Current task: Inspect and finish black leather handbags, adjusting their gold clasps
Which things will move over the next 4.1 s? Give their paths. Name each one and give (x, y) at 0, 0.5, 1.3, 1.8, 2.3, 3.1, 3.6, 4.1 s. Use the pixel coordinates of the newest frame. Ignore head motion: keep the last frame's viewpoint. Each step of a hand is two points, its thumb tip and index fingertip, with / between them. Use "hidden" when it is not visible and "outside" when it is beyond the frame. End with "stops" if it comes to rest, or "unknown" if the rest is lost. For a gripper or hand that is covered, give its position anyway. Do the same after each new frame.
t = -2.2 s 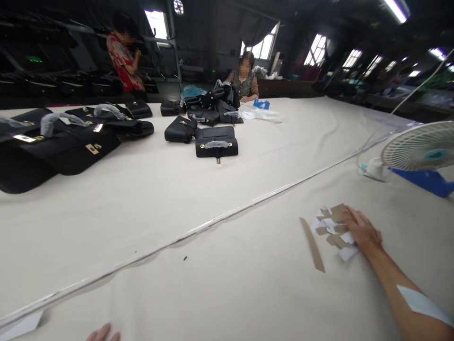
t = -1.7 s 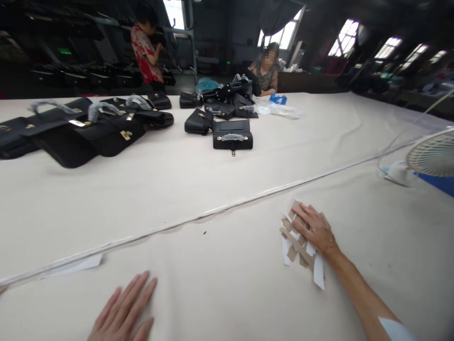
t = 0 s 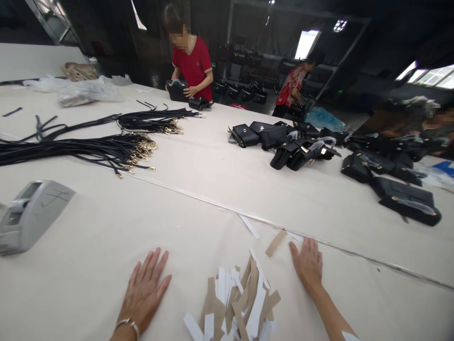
large pile of white and brown paper strips: (236, 303) (236, 303) (236, 303) (236, 303) (236, 303) (236, 303) (236, 303) (201, 286)
brown paper strip: (276, 242) (276, 242) (276, 242) (276, 242) (267, 240) (261, 276) (264, 281) (264, 281)
tapered white paper strip: (295, 237) (246, 260) hidden hidden hidden hidden hidden hidden
left hand: (165, 276)/(166, 252) (166, 274)/(166, 252) (166, 275)/(166, 252) (166, 274)/(166, 252) (166, 275)/(166, 252) (167, 274)/(167, 254) (165, 291)/(166, 264) outside
right hand: (291, 243)/(304, 239) (262, 234)/(271, 225) (244, 230)/(232, 222) (244, 217)/(243, 215) (278, 249)/(262, 237) (256, 294)/(249, 293) unknown

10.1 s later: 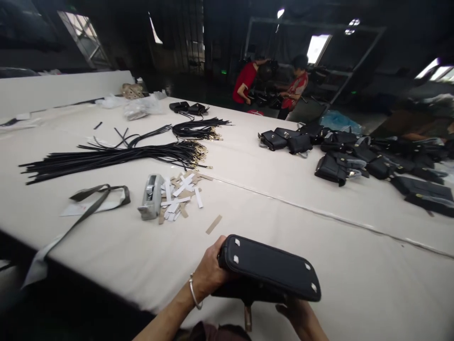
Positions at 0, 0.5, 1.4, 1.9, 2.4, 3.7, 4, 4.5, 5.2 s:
black leather handbag with gold clasp: (268, 271) (250, 263) (264, 265) (268, 265) (265, 266) (259, 267) (259, 265) (253, 266) (248, 275)
left hand: (243, 273)/(235, 246) (244, 263)/(237, 257) (249, 263)/(257, 265) (259, 263)/(260, 266) (256, 264)/(259, 266) (255, 267)/(251, 266) (256, 265)/(251, 266) (233, 268)/(237, 251) (235, 279)/(240, 258)
right hand: (289, 279)/(280, 275) (270, 268)/(263, 261) (285, 276)/(278, 283) (287, 278)/(282, 277) (285, 276)/(279, 280) (271, 265)/(263, 257) (270, 259)/(263, 259) (283, 242)/(279, 246) (288, 270)/(284, 273)

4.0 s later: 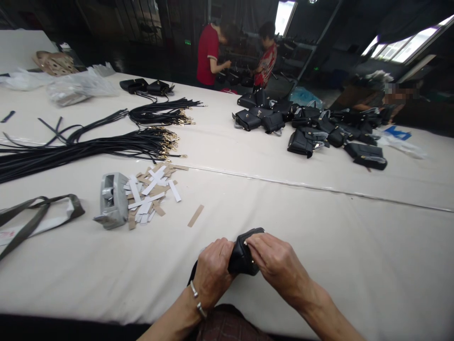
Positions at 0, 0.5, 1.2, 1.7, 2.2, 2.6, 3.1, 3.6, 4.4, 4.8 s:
black leather handbag with gold clasp: (243, 254) (237, 255) (233, 266) (231, 268) (231, 269) (230, 264) (230, 266) (230, 257) (227, 250) (227, 250)
left hand: (239, 255)/(234, 256) (217, 262)/(219, 245) (219, 276)/(223, 251) (226, 281)/(226, 250) (235, 288)/(237, 256) (229, 275)/(228, 247) (233, 280)/(231, 249) (224, 269)/(225, 244) (213, 251)/(217, 236) (214, 251)/(217, 236)
right hand: (253, 245)/(246, 247) (264, 224)/(261, 228) (270, 246)/(266, 249) (264, 237)/(260, 240) (257, 235)/(262, 237) (264, 232)/(261, 236) (252, 231)/(258, 231) (259, 227)/(262, 234) (263, 232)/(258, 235) (261, 233)/(260, 240)

